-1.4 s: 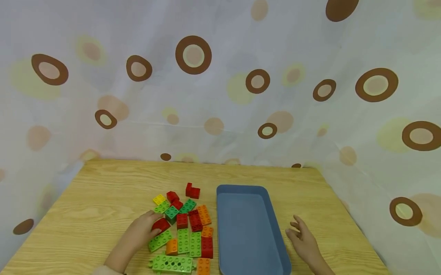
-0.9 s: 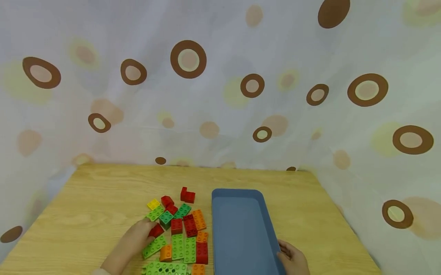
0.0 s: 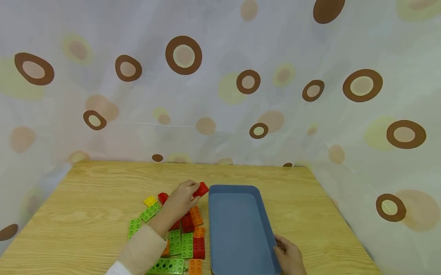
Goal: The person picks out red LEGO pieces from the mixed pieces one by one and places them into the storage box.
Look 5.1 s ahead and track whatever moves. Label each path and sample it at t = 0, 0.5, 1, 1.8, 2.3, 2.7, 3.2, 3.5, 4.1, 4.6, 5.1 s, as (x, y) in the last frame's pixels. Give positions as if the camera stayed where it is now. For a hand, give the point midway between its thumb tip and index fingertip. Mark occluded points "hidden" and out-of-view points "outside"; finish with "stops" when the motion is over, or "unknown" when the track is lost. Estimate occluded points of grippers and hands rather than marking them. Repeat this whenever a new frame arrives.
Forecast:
flat red LEGO piece: (201, 190) (224, 199) (225, 205) stops
tall square red LEGO brick: (174, 225) (174, 225) (174, 225) (174, 225) (174, 225) (175, 222) (175, 223) (176, 223) (183, 216) (218, 213) (225, 226)
left hand: (206, 191) (228, 200) (227, 206) (226, 197) (192, 214) (187, 219) (187, 220) (186, 221) (194, 214) (226, 210) (233, 223)

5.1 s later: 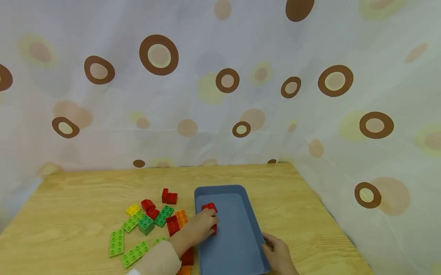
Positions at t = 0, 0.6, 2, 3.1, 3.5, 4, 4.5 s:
long red LEGO brick: (173, 225) (173, 225) (174, 228) (189, 221) (207, 236) (212, 253) (211, 256)
left hand: (221, 224) (221, 223) (187, 226) (201, 219) (218, 234) (224, 252) (220, 257)

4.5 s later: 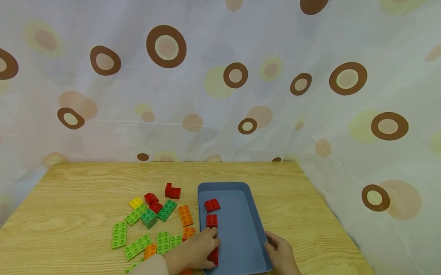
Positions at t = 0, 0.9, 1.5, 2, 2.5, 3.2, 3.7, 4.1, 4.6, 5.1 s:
large curved red LEGO brick: (189, 251) (189, 251) (189, 251) (190, 251) (191, 252) (191, 251) (189, 247) (193, 240) (222, 249) (228, 257)
left hand: (222, 253) (210, 233) (199, 246) (200, 246) (200, 247) (201, 246) (200, 245) (205, 236) (232, 245) (238, 253)

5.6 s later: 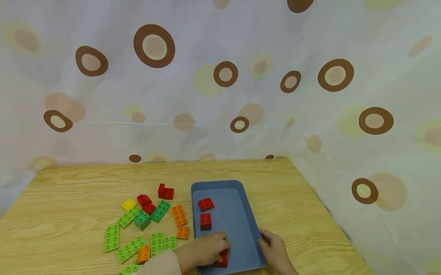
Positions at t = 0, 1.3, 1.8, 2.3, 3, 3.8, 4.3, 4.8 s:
small narrow red LEGO brick: (161, 189) hidden (162, 189) (160, 184) (209, 196) (222, 233) stops
left hand: (231, 253) (178, 187) (172, 187) (173, 183) (218, 195) (230, 233) stops

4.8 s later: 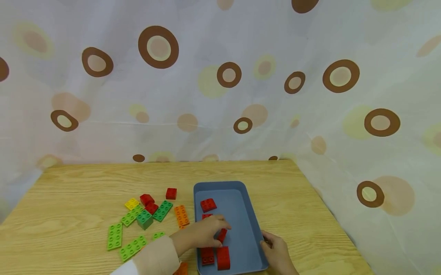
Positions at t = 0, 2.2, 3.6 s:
small sloped red LEGO brick: (147, 199) hidden (224, 208)

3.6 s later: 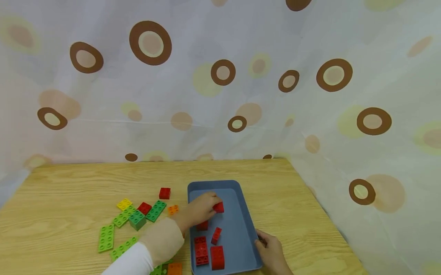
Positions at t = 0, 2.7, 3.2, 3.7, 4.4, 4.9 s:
small sloped red LEGO brick: (218, 207) (218, 218) stops
square red LEGO brick: (144, 208) hidden hidden (151, 198) (195, 190) (219, 195)

